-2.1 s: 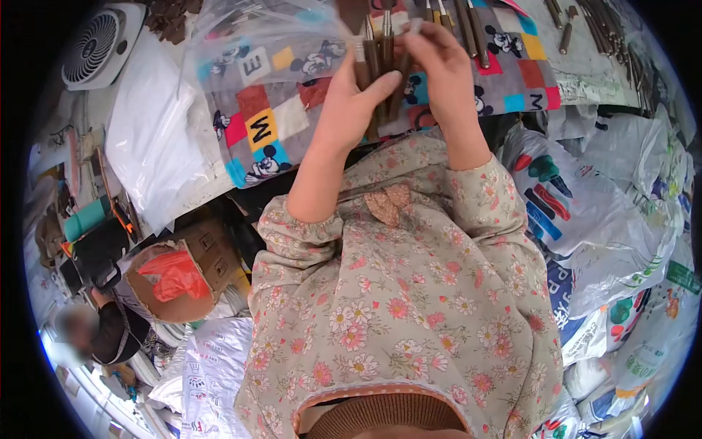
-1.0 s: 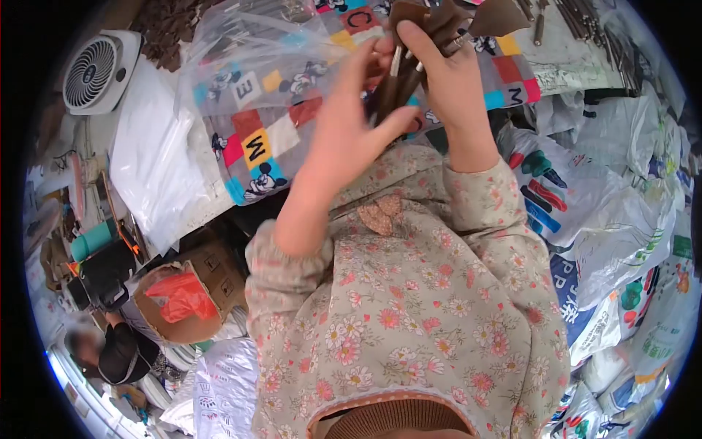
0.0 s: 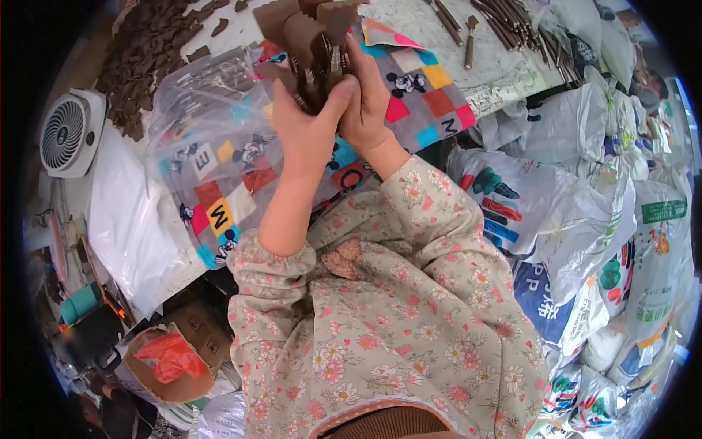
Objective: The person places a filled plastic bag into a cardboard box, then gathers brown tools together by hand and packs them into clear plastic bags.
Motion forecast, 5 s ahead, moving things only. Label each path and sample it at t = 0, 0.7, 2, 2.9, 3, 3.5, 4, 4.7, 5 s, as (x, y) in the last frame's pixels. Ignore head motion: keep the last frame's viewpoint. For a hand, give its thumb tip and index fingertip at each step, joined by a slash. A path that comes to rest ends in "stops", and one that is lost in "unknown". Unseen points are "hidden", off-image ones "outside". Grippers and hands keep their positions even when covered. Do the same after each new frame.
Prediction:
bundle of brown spatula-like tools: (314, 57) (305, 89) (282, 92) (311, 88) (343, 86) (307, 90) (286, 80) (278, 81) (291, 87)
single brown spatula-like tool: (469, 45) (469, 45) (469, 45) (469, 45) (469, 45) (469, 45) (472, 38) (452, 11) hidden
left hand: (349, 82)/(307, 59) (335, 106)/(319, 82) (310, 96)/(294, 83) (313, 93)/(306, 81) (296, 87)/(298, 81) (335, 111)/(319, 76) (321, 96)/(304, 78) (312, 88)/(301, 76) (316, 94)/(295, 80)
right hand: (345, 73)/(346, 38) (333, 67)/(327, 59) (313, 70)/(318, 52) (308, 78)/(317, 52) (337, 67)/(349, 39) (284, 78)/(316, 22) (463, 42)/(481, 39) (441, 22)/(443, 22) (318, 94)/(324, 70)

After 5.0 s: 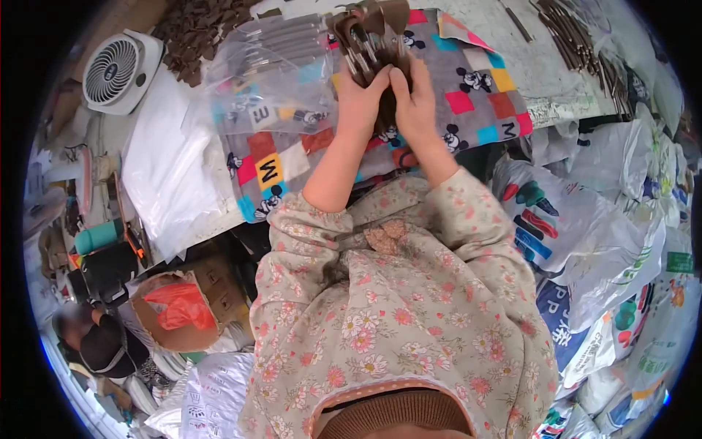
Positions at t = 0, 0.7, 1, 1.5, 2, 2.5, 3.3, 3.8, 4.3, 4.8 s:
bundle of brown spatula-like tools: (374, 57) (370, 75) (358, 78) (295, 147) (239, 94) (301, 43) (279, 38) (278, 56) stops
clear plastic bag of brown tools: (270, 68) (270, 68) (270, 68) (270, 68) (282, 53) (308, 42) (263, 15) (249, 42) stops
left hand: (391, 70)/(372, 54) (410, 106)/(382, 72) (401, 101)/(381, 77) (320, 167)/(300, 128) (231, 91)/(209, 89) (278, 50)/(267, 34) (201, 41)/(205, 29) outside (420, 87)/(424, 78) (418, 87)/(423, 79)
right hand: (395, 71)/(403, 49) (382, 124)/(392, 71) (370, 137)/(388, 68) (344, 210)/(308, 131) (320, 84)/(325, 67) (368, 6)/(344, 10) outside (499, 8)/(524, 0) (556, 29)/(579, 30) (555, 27)/(574, 23)

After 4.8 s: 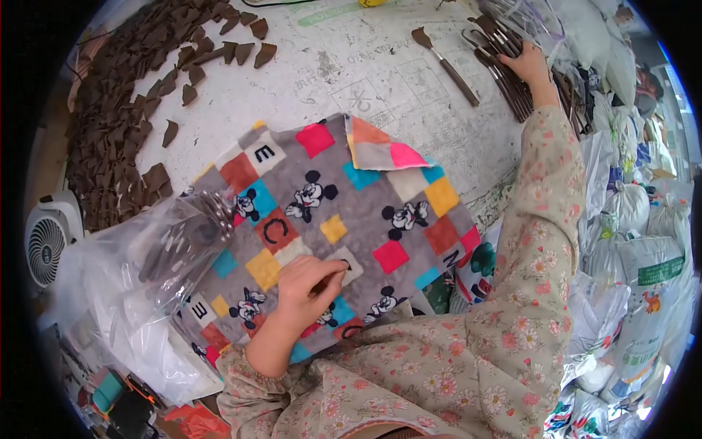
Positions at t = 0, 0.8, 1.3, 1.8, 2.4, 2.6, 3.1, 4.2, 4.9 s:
bundle of brown spatula-like tools: (507, 53) (393, 160) (223, 332) (211, 333) (198, 330) (203, 337) (211, 339) (207, 351) (221, 336)
left hand: (337, 273)/(340, 267) (334, 297)/(306, 269) (260, 348)/(223, 318) (248, 342)/(233, 332) (235, 340)/(207, 318) (236, 346)/(210, 326) (235, 351)/(209, 319) (220, 353)/(206, 338) (256, 344)/(232, 322)
right hand: (500, 58)/(523, 44) (354, 215)/(366, 163) (268, 362)/(242, 330) outside outside outside (277, 406)/(271, 397) (319, 334)/(298, 328) (246, 348)/(239, 331)

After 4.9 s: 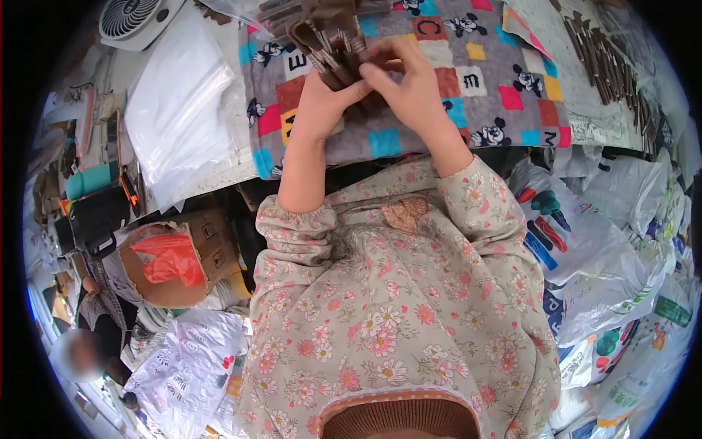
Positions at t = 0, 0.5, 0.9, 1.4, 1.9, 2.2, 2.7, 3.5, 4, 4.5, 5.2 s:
bundle of brown spatula-like tools: (335, 57) (331, 62) (351, 58) (378, 29) (452, 51) (442, 49) stops
handful of brown spatula-like tools: hidden hidden hidden hidden hidden (607, 56) (595, 49) (549, 41) (365, 44) (346, 58) (322, 73)
single brown spatula-like tool: hidden hidden hidden hidden (339, 48) (396, 22) (403, 29) (400, 30) hidden hidden hidden
left hand: (371, 80)/(361, 50) (364, 74)/(354, 42) (368, 81)/(359, 49) (383, 73)/(367, 49) (368, 53)/(369, 39) (412, 18)/(421, 28) (419, 29)/(427, 35) (423, 40)/(432, 9) (374, 80)/(344, 38) (366, 73)/(360, 60) (293, 52)/(288, 46)
right hand: (365, 70)/(370, 53) (383, 30)/(379, 20) (352, 42)/(358, 27) (347, 52)/(365, 26) (444, 22)/(437, 19) (470, 16)/(483, 15) (573, 36)/(591, 42) (503, 44)/(495, 26) (353, 85)/(380, 30) (460, 70)/(467, 54) (387, 114)/(387, 86)

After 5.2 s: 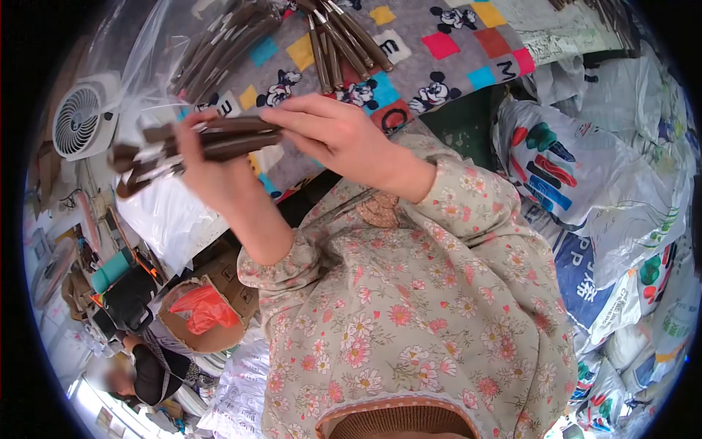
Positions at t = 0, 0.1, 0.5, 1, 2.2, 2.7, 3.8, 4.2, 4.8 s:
bundle of brown spatula-like tools: (340, 38) (340, 38) (324, 41) (319, 46) stops
handful of brown spatula-like tools: (197, 148) (168, 171) (212, 127) (205, 146) (234, 111) (247, 105) stops
few brown spatula-like tools: hidden hidden hidden hidden (288, 81) (174, 184) (209, 134) (209, 149) (176, 187)
left hand: (189, 128)/(185, 121) (143, 161)/(145, 156) (245, 107)/(224, 106) (227, 129)/(223, 112) (243, 118)/(209, 89) (113, 201)/(145, 198) (167, 127)/(194, 112) (157, 134)/(178, 118) (115, 206)/(132, 176)
right hand: (291, 134)/(272, 113) (327, 132)/(311, 121) (331, 46)/(335, 22) (249, 127)/(246, 116) (289, 69)/(272, 91) (331, 157)/(308, 160) (274, 152)/(260, 133) (285, 167)/(262, 142) (309, 207)/(296, 204)

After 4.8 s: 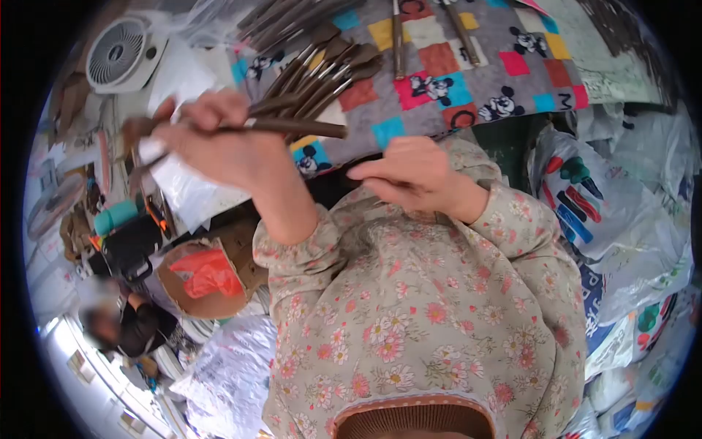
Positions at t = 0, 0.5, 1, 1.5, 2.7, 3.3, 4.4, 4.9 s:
bundle of brown spatula-like tools: (426, 33) (414, 14) hidden hidden (315, 80) (364, 21) (340, 33) (369, 15)
few brown spatula-like tools: (236, 126) (326, 83) (303, 106) (387, 233) hidden hidden hidden hidden
left hand: (155, 128)/(185, 100) (359, 77)/(350, 76) (289, 79)/(306, 83) (404, 251)/(404, 239) (339, 93)/(322, 63) (410, 58)/(384, 23) (394, 65)/(357, 21) (410, 57)/(383, 20)
right hand: (374, 184)/(363, 178) (402, 38)/(410, 9) (382, 139)/(366, 102) (456, 20)/outside (330, 68)/(329, 55) (386, 71)/(398, 12) (373, 89)/(373, 23) (365, 74)/outside

